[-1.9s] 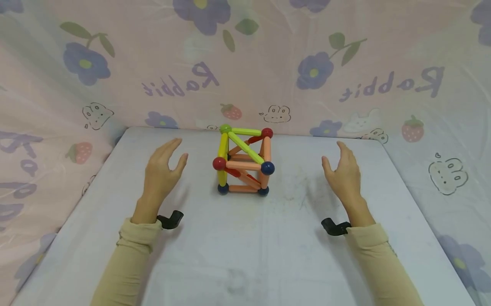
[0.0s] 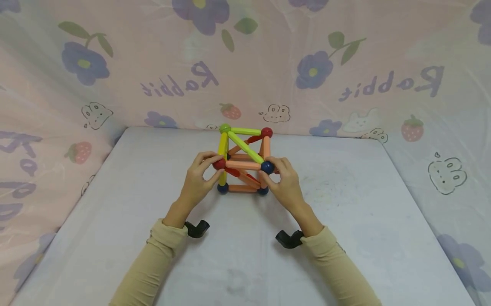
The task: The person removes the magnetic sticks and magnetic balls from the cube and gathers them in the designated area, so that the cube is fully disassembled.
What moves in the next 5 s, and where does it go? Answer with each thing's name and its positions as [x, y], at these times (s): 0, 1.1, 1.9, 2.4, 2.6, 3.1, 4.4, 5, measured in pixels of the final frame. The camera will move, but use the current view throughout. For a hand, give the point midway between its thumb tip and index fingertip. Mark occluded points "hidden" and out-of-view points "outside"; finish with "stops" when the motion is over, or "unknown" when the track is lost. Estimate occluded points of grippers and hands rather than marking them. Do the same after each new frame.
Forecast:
magnetic stick-and-ball cube: [245, 162] [256, 170] stops
dark blue magnetic ball: [268, 167] [281, 179] [283, 180] [283, 180] [282, 180] [285, 180] [285, 184] [293, 181]
peach magnetic stick: [243, 165] [255, 178] stops
peach magnetic stick: [264, 182] [276, 193] hidden hidden hidden hidden [278, 192] [278, 192]
peach magnetic stick: [267, 149] [279, 157] stops
left hand: [225, 165] [237, 178] stops
right hand: [265, 166] [277, 180] [279, 178] [279, 177] [278, 177] [282, 177] [284, 179] [288, 176]

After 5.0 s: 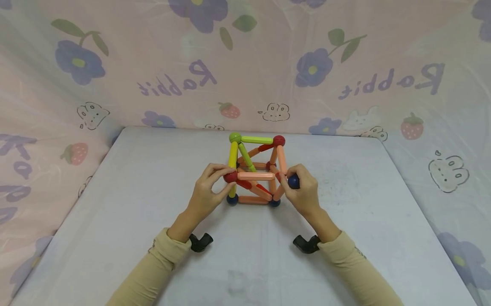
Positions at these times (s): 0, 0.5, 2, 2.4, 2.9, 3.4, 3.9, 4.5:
dark blue magnetic ball: [294, 181] [306, 171] [291, 154] stops
right hand: [289, 176] [300, 166] [294, 153] [294, 153] [298, 151] [298, 149] [260, 172] [243, 178]

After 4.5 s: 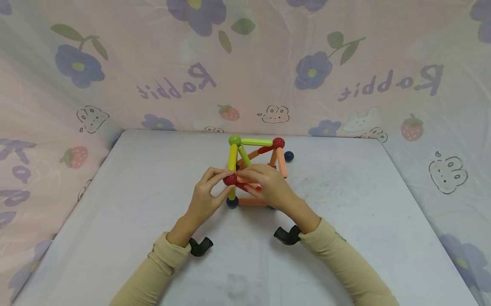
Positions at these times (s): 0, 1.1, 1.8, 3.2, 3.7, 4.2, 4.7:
peach magnetic stick: [254, 178] [280, 173] [298, 175] [291, 182] stops
right hand: [242, 181] [271, 170] [295, 163] [294, 173] [294, 172] [289, 185] [281, 200]

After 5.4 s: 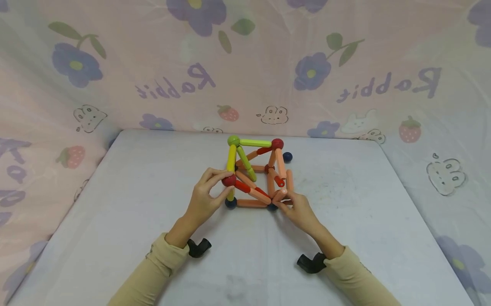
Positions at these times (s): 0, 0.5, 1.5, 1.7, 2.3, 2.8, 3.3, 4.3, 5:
peach magnetic stick: [279, 196] [283, 194] [301, 181] [302, 181] [296, 182] stops
right hand: [276, 203] [279, 202] [303, 183] [303, 182] [299, 182] [300, 182] [300, 182] [285, 153] [282, 151]

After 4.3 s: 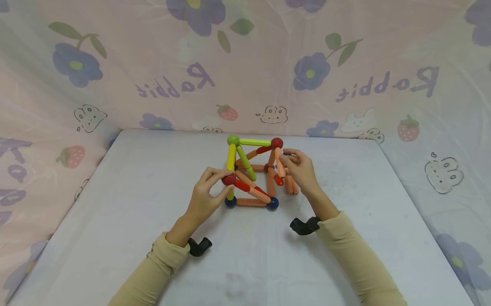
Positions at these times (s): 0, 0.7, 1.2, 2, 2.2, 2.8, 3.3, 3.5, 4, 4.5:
peach magnetic stick: [280, 162] [282, 163] [288, 164] [300, 177] [301, 181] stops
right hand: [284, 152] [282, 151] [286, 153] [301, 168] [303, 172] [302, 172] [294, 174] [289, 178] [281, 181] [283, 178]

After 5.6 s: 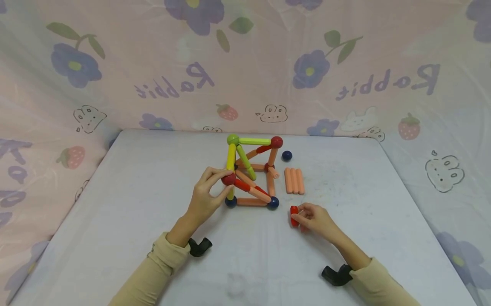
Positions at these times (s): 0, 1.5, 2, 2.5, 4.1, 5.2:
peach magnetic stick: [273, 173] [273, 173] [274, 173] [276, 173] [310, 180] [306, 182]
right hand: [297, 217] [281, 174] [276, 166] [273, 169] [311, 169] [308, 171]

